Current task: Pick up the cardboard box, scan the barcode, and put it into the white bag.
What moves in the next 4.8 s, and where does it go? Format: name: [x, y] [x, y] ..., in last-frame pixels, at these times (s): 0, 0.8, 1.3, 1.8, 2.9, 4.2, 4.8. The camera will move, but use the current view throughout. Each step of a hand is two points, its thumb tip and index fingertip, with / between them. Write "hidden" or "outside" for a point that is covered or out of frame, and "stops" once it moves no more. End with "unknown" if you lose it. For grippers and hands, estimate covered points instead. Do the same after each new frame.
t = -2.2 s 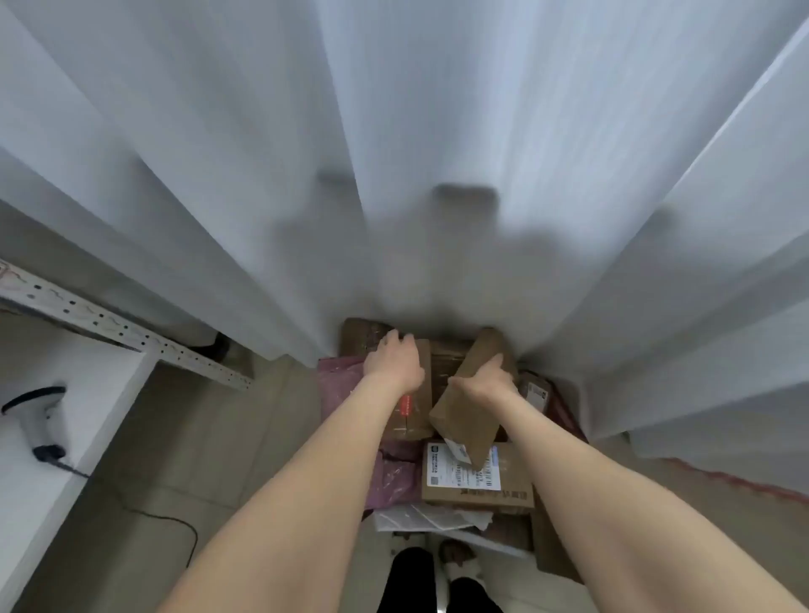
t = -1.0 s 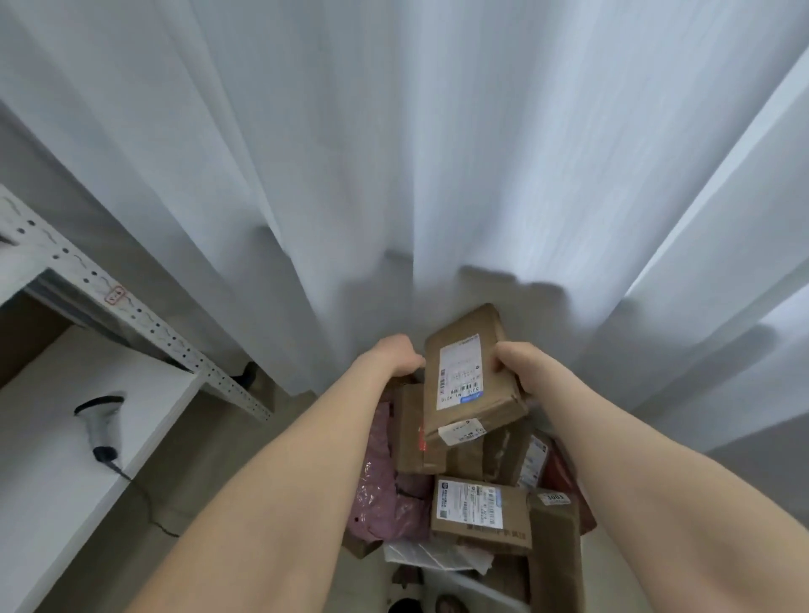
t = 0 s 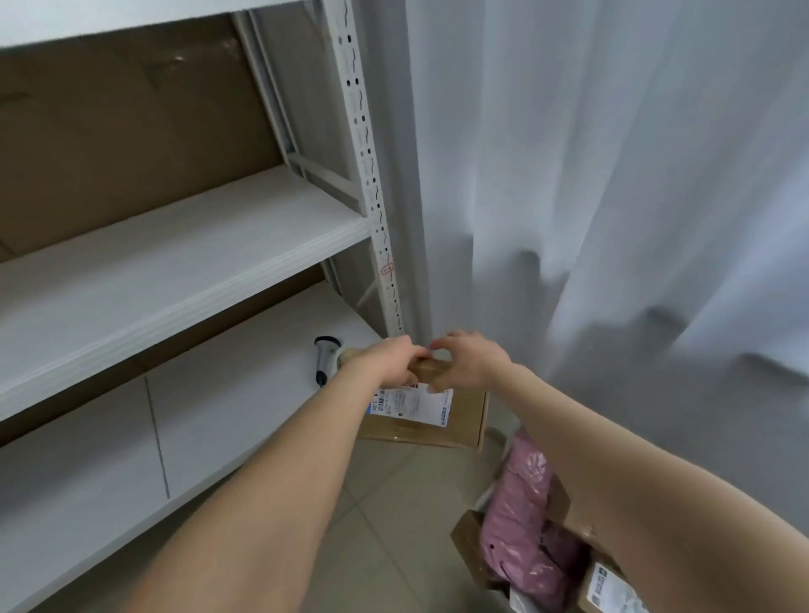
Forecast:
flat cardboard box with blue-marked label: [423, 404] [314, 344] [279, 350] [282, 361] [333, 335] [353, 352] [350, 350]
corded barcode scanner: [326, 358] [326, 358] [326, 358] [328, 358] [394, 342] [396, 354] [395, 347]
left hand: [415, 378]/[430, 356] [292, 356]/[291, 365] [255, 364]/[259, 370] [258, 374]/[264, 381] [302, 344]/[306, 354] [326, 389]/[325, 382] [323, 387]/[321, 380]
right hand: [426, 386]/[429, 343] [331, 349]/[343, 352] [325, 351]/[344, 354] [317, 363]/[323, 364] [379, 338]/[383, 343] [373, 351]/[378, 360] [372, 344]/[377, 353]

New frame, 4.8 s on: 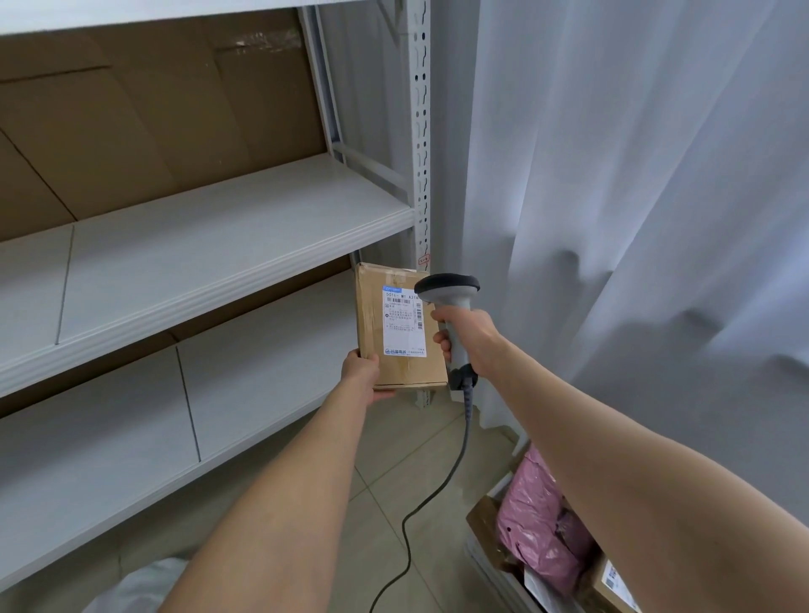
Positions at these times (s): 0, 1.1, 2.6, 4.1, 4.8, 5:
flat cardboard box with blue-marked label: [401, 326] [107, 549] outside outside outside outside
corded barcode scanner: [453, 322] [224, 472] outside outside outside outside
white woven bag: [137, 590] [137, 590] [137, 590] outside outside outside
left hand: [376, 358]/[371, 352] [116, 569]/[121, 563] outside outside outside outside
right hand: [433, 317]/[436, 327] [202, 498]/[216, 476] outside outside outside outside

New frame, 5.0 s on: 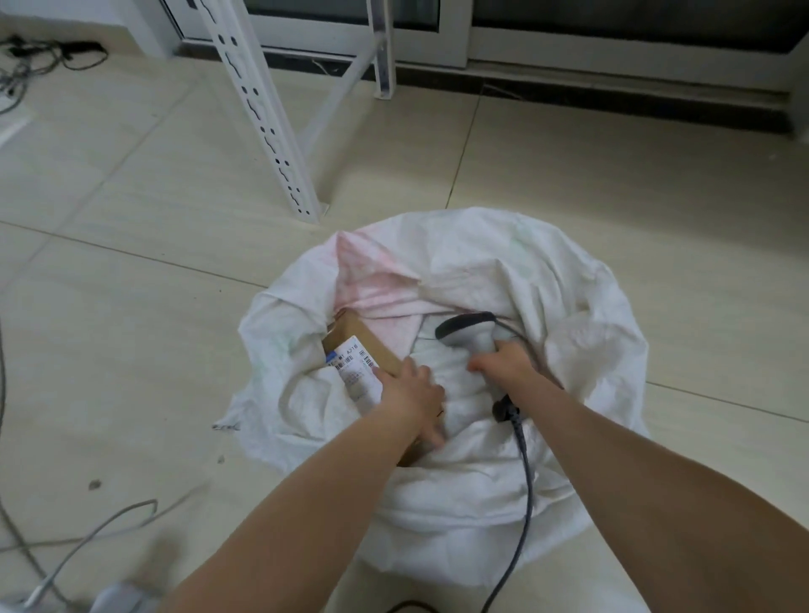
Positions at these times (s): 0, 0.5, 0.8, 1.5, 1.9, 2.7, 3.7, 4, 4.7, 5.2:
flat cardboard box with blue-marked label: [365, 374] [372, 344] [377, 356] [377, 356] [377, 356] hidden hidden hidden hidden hidden
corded barcode scanner: [480, 354] [513, 355] [494, 347] [523, 347] [537, 358] hidden hidden hidden hidden hidden
white woven bag: [442, 386] [453, 372] [453, 373] [452, 390] [460, 384] [460, 384] [460, 384] hidden hidden hidden
left hand: [434, 443]/[434, 387] [395, 400]/[408, 399] [411, 417]/[423, 414] [451, 475]/[472, 472] [431, 337]/[433, 323] unknown
right hand: [470, 364]/[476, 358] [494, 361]/[513, 362] [479, 349]/[494, 348] [507, 360]/[515, 354] [511, 349]/[521, 351] unknown

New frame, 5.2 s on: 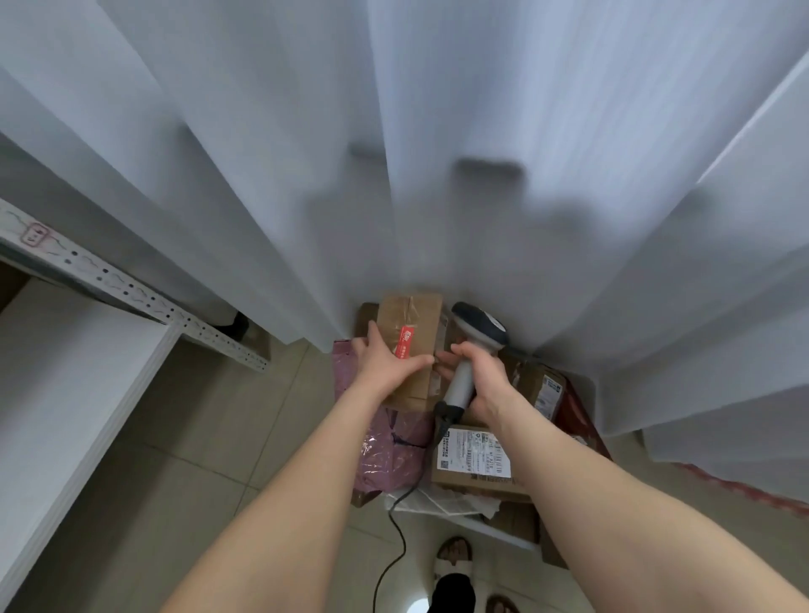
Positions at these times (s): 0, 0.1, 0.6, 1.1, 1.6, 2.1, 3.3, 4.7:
corded barcode scanner: [468, 358] [470, 352] [550, 372] [524, 447] [455, 598] outside outside outside
cardboard box with red sticker: [410, 349] [411, 344] [423, 359] [404, 423] [267, 446] [227, 460] [136, 488] outside
left hand: [432, 355]/[371, 320] [440, 360]/[364, 310] [407, 371]/[382, 343] [390, 523]/[367, 423] [265, 533]/[204, 438] [229, 541]/[177, 445] [140, 567]/[99, 468] outside
right hand: [449, 352]/[449, 349] [451, 348]/[449, 344] [518, 370]/[529, 362] [479, 427]/[470, 403] [401, 584]/[409, 593] outside outside outside

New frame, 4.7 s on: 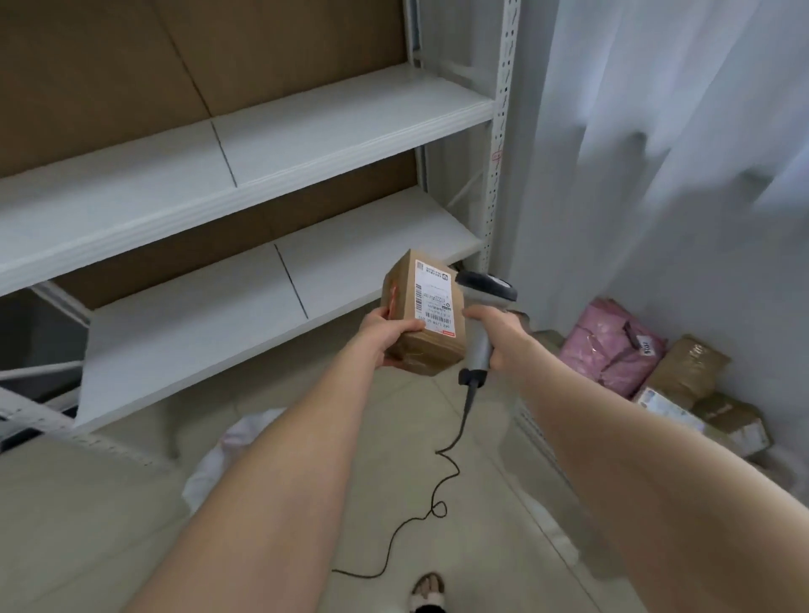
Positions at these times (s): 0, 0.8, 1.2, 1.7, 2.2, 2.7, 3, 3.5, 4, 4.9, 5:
corded barcode scanner: [480, 322] [253, 413] [271, 450] [277, 471] [288, 441] [332, 388] [416, 386] [706, 454] [797, 472] [756, 458] [763, 455]
cardboard box with red sticker: [423, 312] [219, 416] [248, 459] [261, 472] [246, 462] hidden hidden hidden hidden hidden hidden
left hand: [425, 324]/[401, 309] [221, 420]/[211, 421] [250, 461]/[245, 466] [260, 493]/[263, 488] [244, 447]/[249, 446] [289, 366]/[300, 358] [377, 341]/[386, 330] [625, 381]/[625, 364] [705, 404]/[695, 393] [693, 394]/[672, 389] [691, 385]/[666, 381]
right hand: [458, 311]/[475, 316] [234, 415]/[243, 414] [260, 453]/[263, 449] [264, 473]/[273, 471] [279, 444]/[278, 442] [321, 384]/[321, 383] [402, 370]/[406, 371] [683, 423]/[681, 430] [786, 443]/[784, 463] [742, 438]/[742, 454] [752, 433]/[753, 452]

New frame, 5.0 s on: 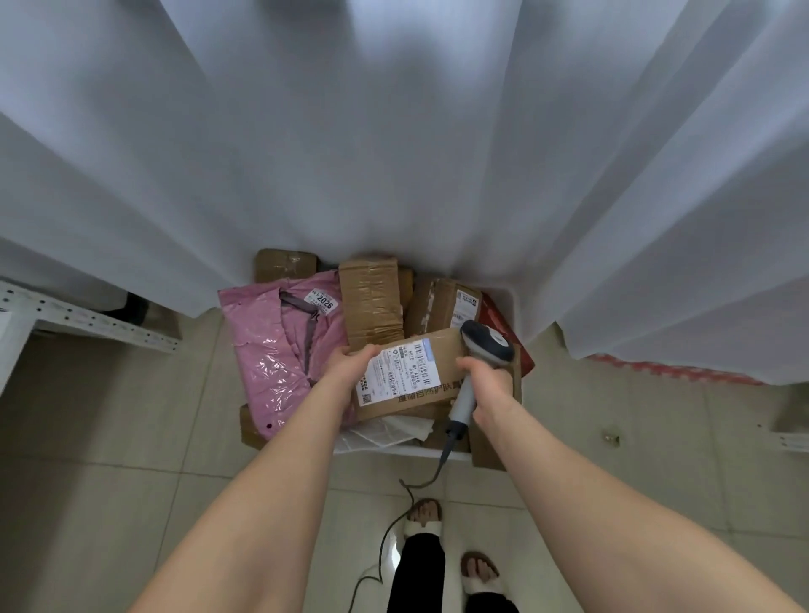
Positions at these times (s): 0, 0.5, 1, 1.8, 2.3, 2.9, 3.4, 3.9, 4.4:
corded barcode scanner: [475, 372] [506, 327] [526, 368] outside hidden hidden hidden hidden outside
cardboard box with printed edge: [408, 373] [402, 349] [382, 333] outside [32, 556] [36, 525] [41, 520] [25, 535] outside
left hand: [376, 347]/[357, 351] [362, 355]/[337, 347] [327, 423]/[317, 428] outside/[39, 561] outside/[91, 549] [64, 607]/[95, 527] [59, 601]/[93, 525] [42, 612]/[81, 532] outside
right hand: [454, 361]/[468, 368] [474, 320]/[492, 323] [472, 369]/[492, 338] outside unknown

